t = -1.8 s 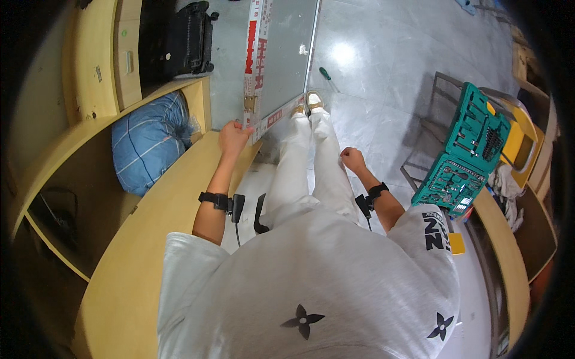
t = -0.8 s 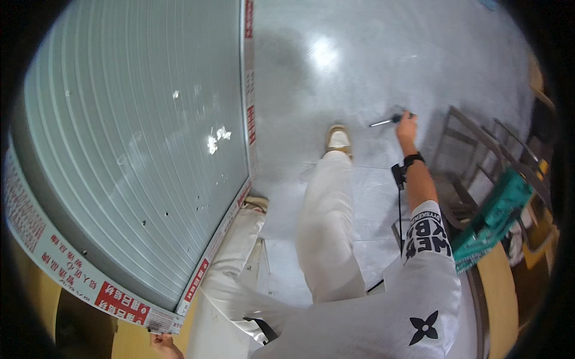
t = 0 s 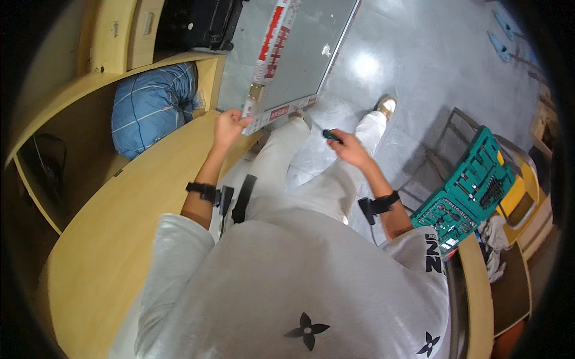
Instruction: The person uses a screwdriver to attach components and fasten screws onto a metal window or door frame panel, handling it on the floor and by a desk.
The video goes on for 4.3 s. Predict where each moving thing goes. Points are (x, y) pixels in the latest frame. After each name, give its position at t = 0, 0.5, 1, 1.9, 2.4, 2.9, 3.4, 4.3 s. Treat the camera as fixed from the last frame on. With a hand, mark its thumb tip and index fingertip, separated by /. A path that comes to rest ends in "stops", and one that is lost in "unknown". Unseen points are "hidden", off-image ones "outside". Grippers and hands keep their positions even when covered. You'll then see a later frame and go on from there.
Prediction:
green-handled screwdriver: (327, 135) (296, 141) (290, 140) (294, 138) (291, 136) (293, 134) (298, 139) (366, 181)
left hand: (250, 119)/(241, 116) (257, 113)/(249, 109) (258, 113)/(250, 109) (259, 112)/(252, 109) (258, 112)/(250, 107) (257, 112)/(249, 107) (255, 107)/(246, 104) (308, 160)/(307, 162)
right hand: (330, 141)/(329, 138) (305, 141)/(306, 135) (301, 141)/(303, 135) (323, 136)/(323, 131) (317, 133)/(319, 128) (317, 130)/(317, 128) (322, 132)/(320, 131) (380, 156)/(377, 152)

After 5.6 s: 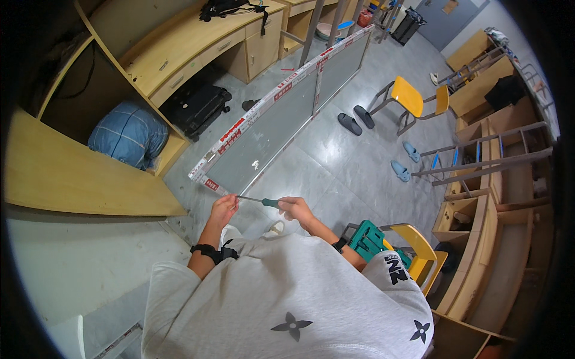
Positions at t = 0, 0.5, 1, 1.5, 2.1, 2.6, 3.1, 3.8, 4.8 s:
green-handled screwdriver: (266, 202) (262, 199) (241, 200) (227, 201) (222, 197) stops
left hand: (234, 197)/(237, 195) (230, 190)/(231, 188) (228, 195)/(227, 194) (205, 189)/(208, 188) (201, 186)/(203, 184) (204, 188)/(206, 188) (203, 185)/(205, 185) (203, 186)/(204, 186) (207, 185)/(210, 185)
right hand: (282, 203)/(278, 203) (278, 201)/(274, 204) (254, 201)/(252, 207) (240, 204)/(239, 209) (235, 199)/(233, 204) (229, 206)/(229, 209) (227, 205)/(227, 207) (229, 206)/(228, 209) (231, 203)/(232, 205)

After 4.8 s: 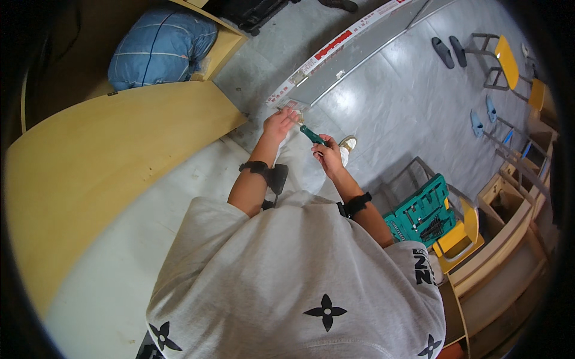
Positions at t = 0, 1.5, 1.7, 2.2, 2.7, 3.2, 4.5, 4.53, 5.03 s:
left hand: (286, 108)/(289, 107) (266, 109)/(263, 99) (270, 110)/(265, 99) stops
right hand: (318, 138)/(317, 138) (316, 140)/(321, 130) (318, 135)/(313, 135) (315, 141)/(317, 132) (311, 142)/(314, 138) (316, 138)/(312, 138) (305, 139)/(310, 129) (304, 139)/(308, 129) (305, 131)/(302, 133)

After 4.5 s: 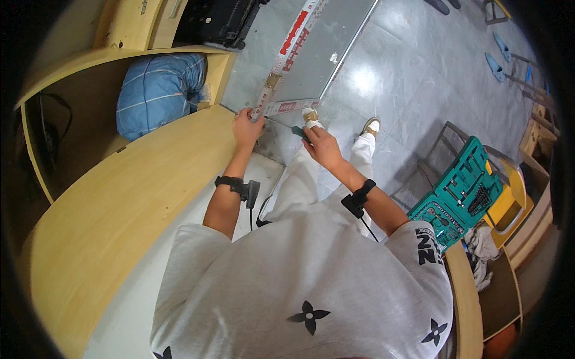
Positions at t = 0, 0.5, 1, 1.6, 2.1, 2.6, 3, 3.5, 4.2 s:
right hand: (306, 140)/(307, 128) (305, 131)/(303, 133) (299, 139)/(299, 130) (304, 142)/(293, 128) (300, 128)/(297, 126) (305, 140)/(295, 127) (298, 130)/(294, 128) (297, 144)/(291, 130) (296, 139)/(291, 126)

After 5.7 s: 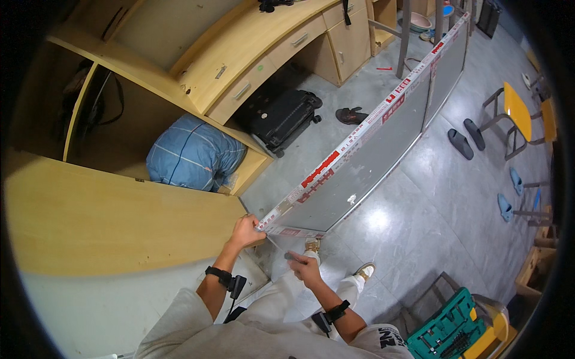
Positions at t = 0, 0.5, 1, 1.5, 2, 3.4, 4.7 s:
green-handled screwdriver: (287, 256) (289, 259) (284, 256) (283, 260) (289, 255) (367, 330) (385, 327)
left hand: (264, 232)/(256, 226) (265, 232)/(258, 226) (262, 230)/(255, 224) (264, 231)/(256, 226) (265, 232)/(257, 226) (250, 266)/(244, 266) (242, 281)/(249, 278)
right hand: (291, 263)/(289, 253) (292, 264)/(297, 257) (286, 262)/(290, 251) (286, 269)/(287, 263) (290, 260)/(294, 252) (367, 332)/(365, 333) (384, 329)/(381, 331)

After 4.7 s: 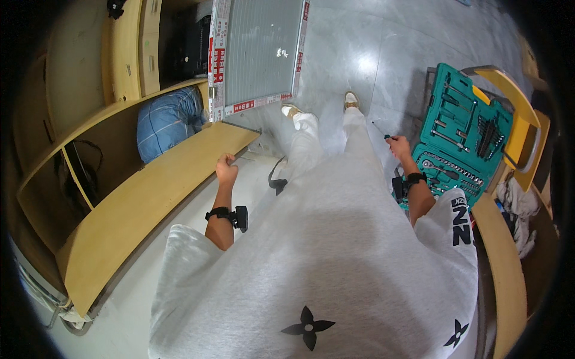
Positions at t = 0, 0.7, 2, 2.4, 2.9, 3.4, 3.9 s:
green-handled screwdriver: (387, 136) (380, 135) outside outside stops
left hand: (231, 164)/(233, 159) (224, 168)/(230, 168) (305, 7)/(298, 12) (310, 12)/(313, 17) (306, 8)/(308, 13) stops
right hand: (387, 138)/(388, 142) (380, 136)/(383, 141) outside outside stops

